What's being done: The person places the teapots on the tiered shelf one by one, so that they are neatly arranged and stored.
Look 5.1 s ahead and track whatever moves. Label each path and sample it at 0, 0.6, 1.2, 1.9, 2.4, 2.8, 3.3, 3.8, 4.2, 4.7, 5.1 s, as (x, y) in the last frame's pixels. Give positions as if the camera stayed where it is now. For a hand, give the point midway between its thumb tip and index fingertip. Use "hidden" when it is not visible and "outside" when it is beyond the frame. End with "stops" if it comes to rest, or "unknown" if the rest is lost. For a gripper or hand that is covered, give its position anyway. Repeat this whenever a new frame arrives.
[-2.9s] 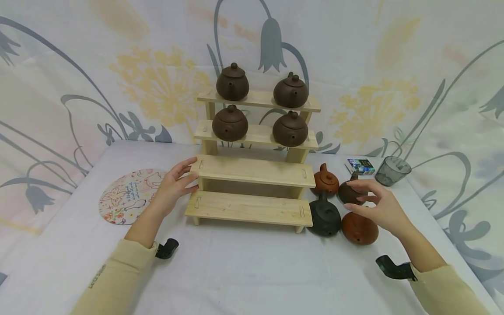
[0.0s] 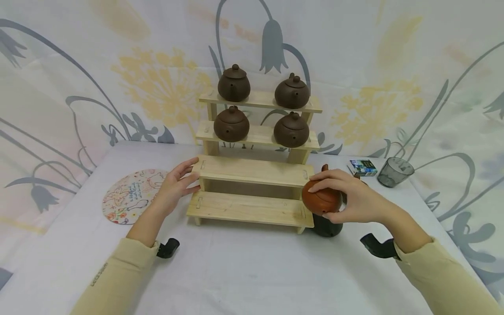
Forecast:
round red clay teapot: (321, 196) (278, 181) (242, 172) (227, 164) stops
right hand: (319, 203) (275, 188) (239, 178) (224, 169) (250, 169) (277, 177) (307, 191) (335, 196) (349, 198) (356, 194) (351, 196)

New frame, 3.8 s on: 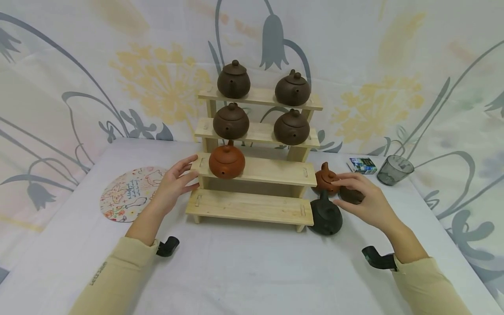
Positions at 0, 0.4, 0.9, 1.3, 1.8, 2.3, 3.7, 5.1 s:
dark brown clay teapot: (353, 192) (353, 192) (353, 192) (354, 191) (355, 193) (355, 189) (306, 178) (289, 169)
right hand: (335, 194) (349, 196) (356, 192) (351, 194) (352, 196) (353, 192) (305, 184) (304, 179)

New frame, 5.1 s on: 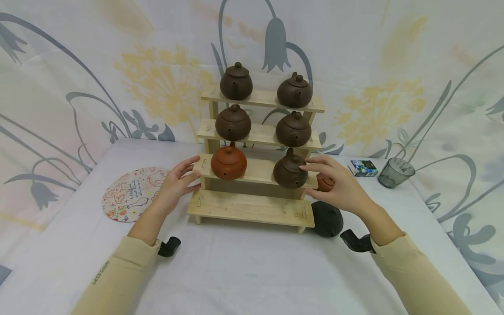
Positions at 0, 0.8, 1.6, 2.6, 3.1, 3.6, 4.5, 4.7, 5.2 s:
black clay teapot: (327, 219) (327, 219) (326, 219) (328, 220) (335, 218) (312, 224) (260, 220) (250, 217) (229, 211)
right hand: (305, 181) (326, 202) (328, 217) (327, 222) (337, 220) (315, 228) (259, 225) (248, 222) (225, 214)

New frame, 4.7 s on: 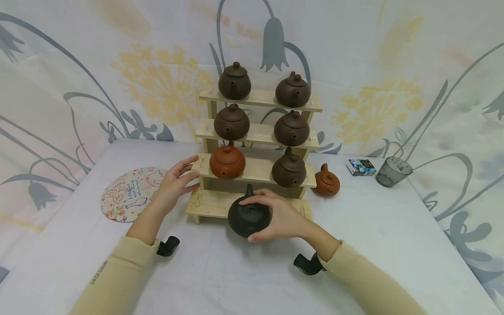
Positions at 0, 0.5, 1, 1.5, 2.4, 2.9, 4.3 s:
black clay teapot: (249, 216) (228, 210) (219, 206) stops
right hand: (247, 221) (224, 214) (215, 206) (243, 211) (308, 202) (327, 190) (323, 188)

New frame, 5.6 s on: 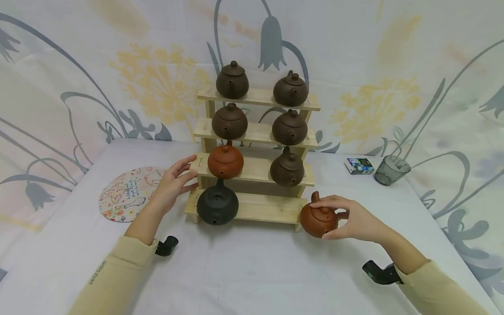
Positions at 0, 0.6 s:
small reddish-brown clay teapot: (318, 219) (294, 215)
right hand: (319, 219) (294, 219)

